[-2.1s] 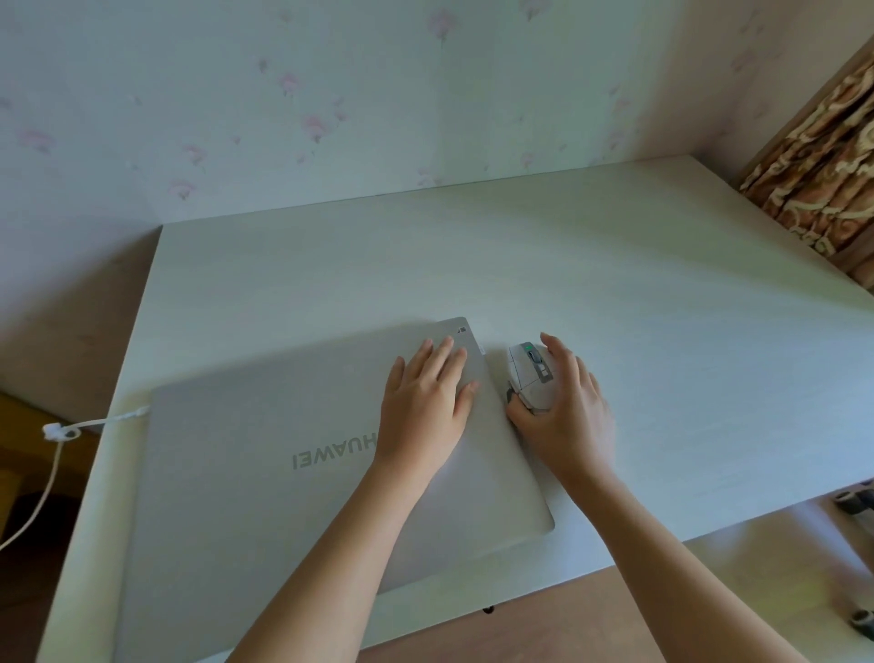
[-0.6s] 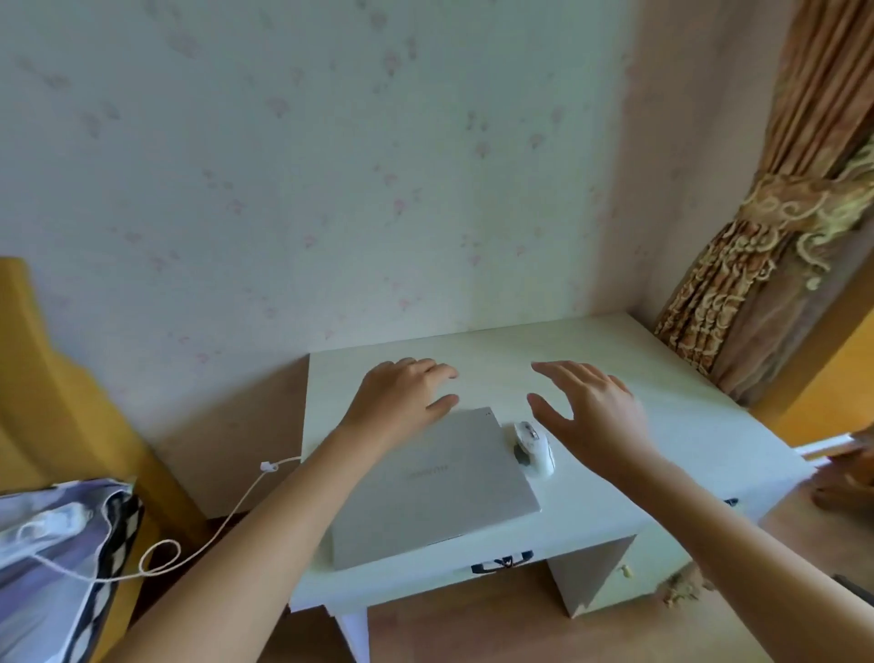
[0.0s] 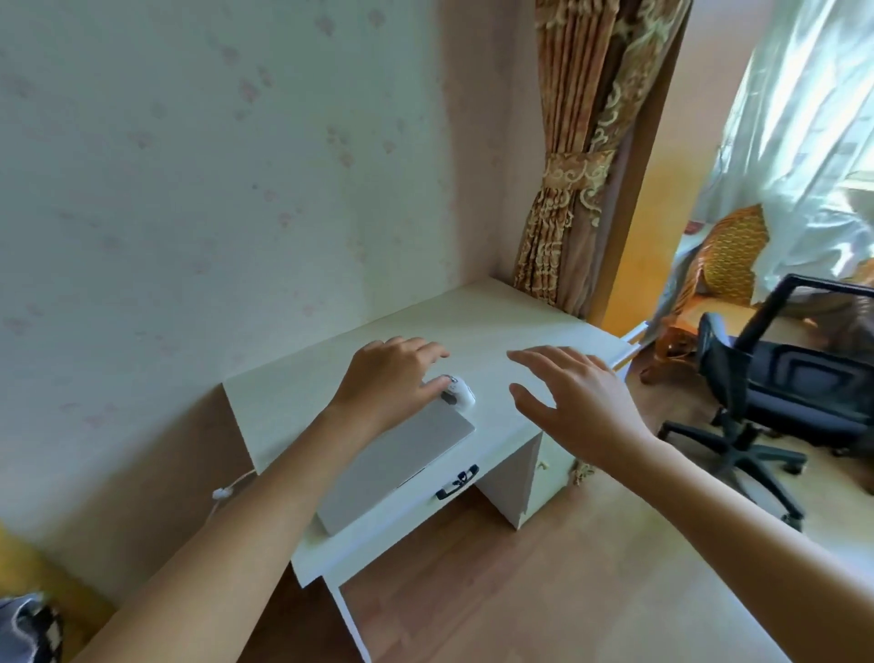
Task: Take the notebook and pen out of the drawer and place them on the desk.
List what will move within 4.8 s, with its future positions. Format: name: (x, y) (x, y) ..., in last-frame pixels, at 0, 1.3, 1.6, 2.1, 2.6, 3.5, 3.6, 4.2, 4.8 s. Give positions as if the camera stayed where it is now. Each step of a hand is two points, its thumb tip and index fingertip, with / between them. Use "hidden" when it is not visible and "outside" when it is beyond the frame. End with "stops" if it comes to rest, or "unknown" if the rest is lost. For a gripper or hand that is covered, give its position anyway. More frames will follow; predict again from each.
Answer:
left hand: (451, 372)/(447, 345) outside outside outside outside outside outside outside outside
right hand: (510, 385)/(510, 353) outside outside outside outside outside outside outside outside

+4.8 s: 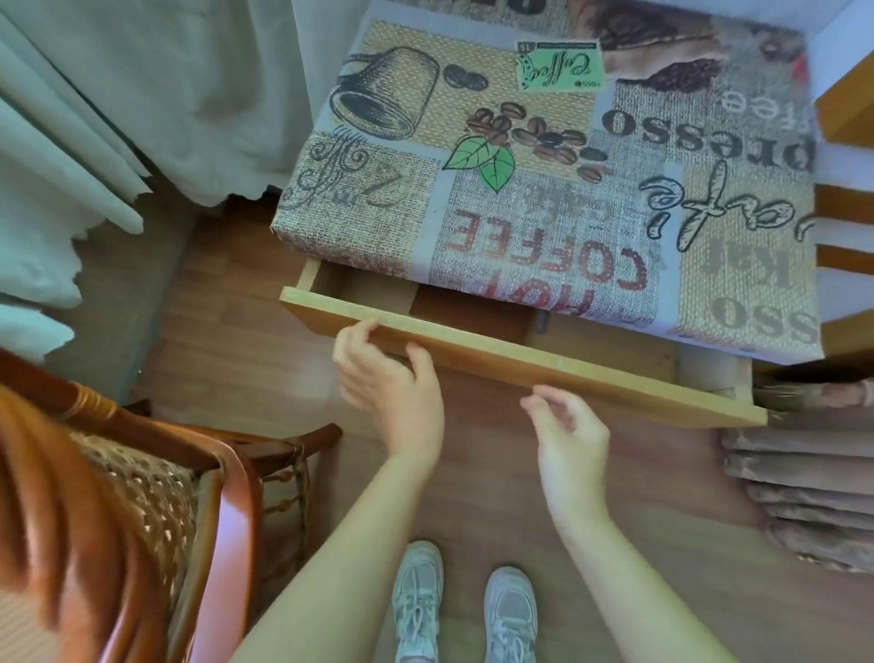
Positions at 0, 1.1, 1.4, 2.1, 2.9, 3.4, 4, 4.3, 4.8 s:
wooden drawer: (516, 349) (514, 384) (514, 384) (514, 384) (514, 384) (514, 384) (523, 375) (521, 344) (512, 319)
brown notebook with deer logo: (471, 312) (471, 312) (481, 337) (488, 339) (474, 357) (590, 464) (692, 455) (745, 382) (815, 291)
slim white pen: (542, 321) (542, 321) (547, 345) (558, 354) (572, 367) (701, 409) (788, 367) (839, 285) outside
left hand: (413, 349)/(372, 320) (471, 343)/(442, 351) (445, 347)/(404, 332) (443, 318)/(440, 320) (403, 334)/(420, 348) (444, 395)/(444, 459) (447, 398)/(455, 412) (417, 329)/(440, 366) (593, 290)/(574, 320)
right hand: (535, 399)/(534, 388) (542, 386)/(535, 378) (541, 377)/(547, 354) (553, 370)/(555, 364) (545, 355)/(529, 355) (567, 421)/(560, 410) (620, 372)/(613, 399) (639, 312)/(653, 350) (730, 253)/(728, 304)

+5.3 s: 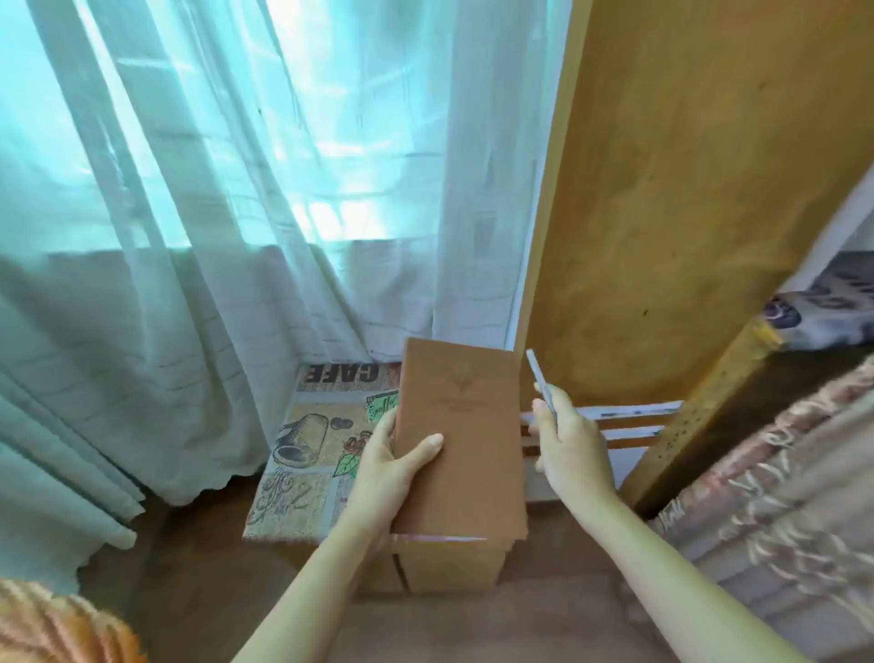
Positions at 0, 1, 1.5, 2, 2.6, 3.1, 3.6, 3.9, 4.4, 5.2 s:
left hand: (442, 439)/(427, 409) outside unknown

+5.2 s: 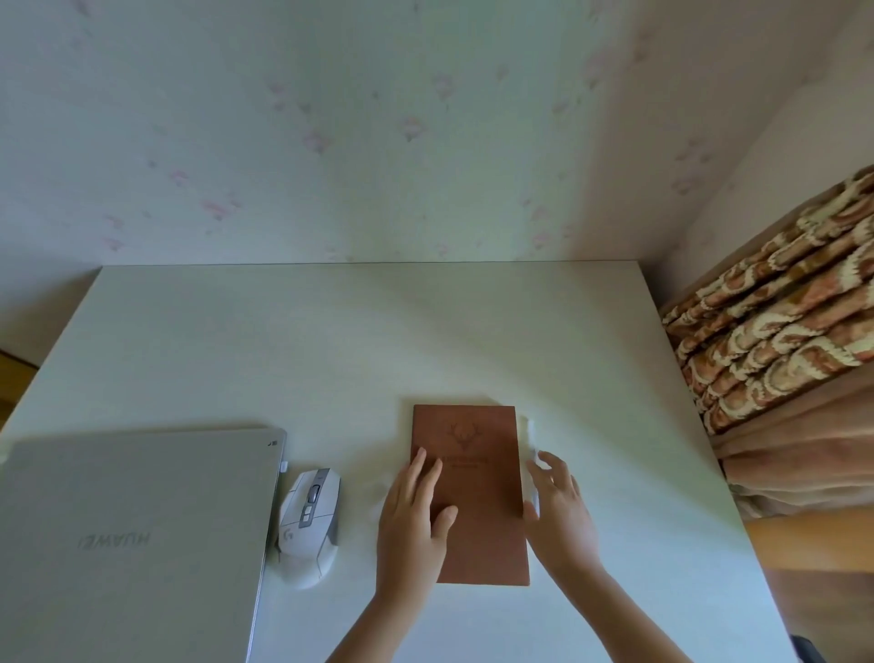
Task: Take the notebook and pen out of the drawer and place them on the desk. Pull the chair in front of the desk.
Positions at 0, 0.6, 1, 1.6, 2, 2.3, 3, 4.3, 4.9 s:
left hand: (450, 506)/(439, 461) (466, 496)/(460, 471) outside/(470, 586) unknown
right hand: (539, 500)/(526, 457) (577, 513)/(575, 472) outside unknown

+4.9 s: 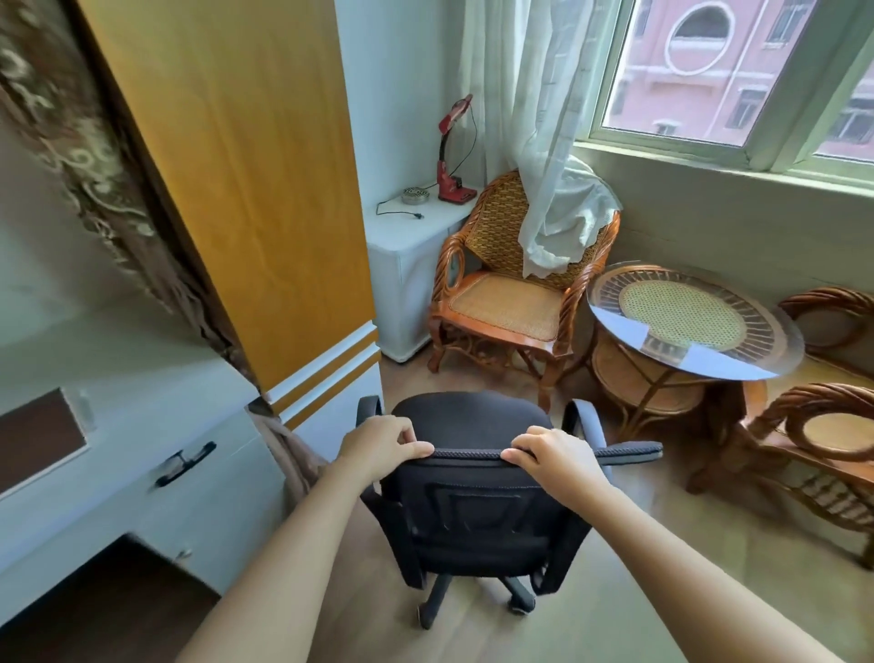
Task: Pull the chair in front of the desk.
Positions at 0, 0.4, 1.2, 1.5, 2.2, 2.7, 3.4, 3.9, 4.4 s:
black office chair: (478, 503) (478, 592) outside outside outside outside outside outside outside
left hand: (433, 443)/(413, 450) (435, 582)/(400, 591) outside outside unknown
right hand: (503, 446)/(508, 452) (526, 573)/(534, 586) outside outside unknown

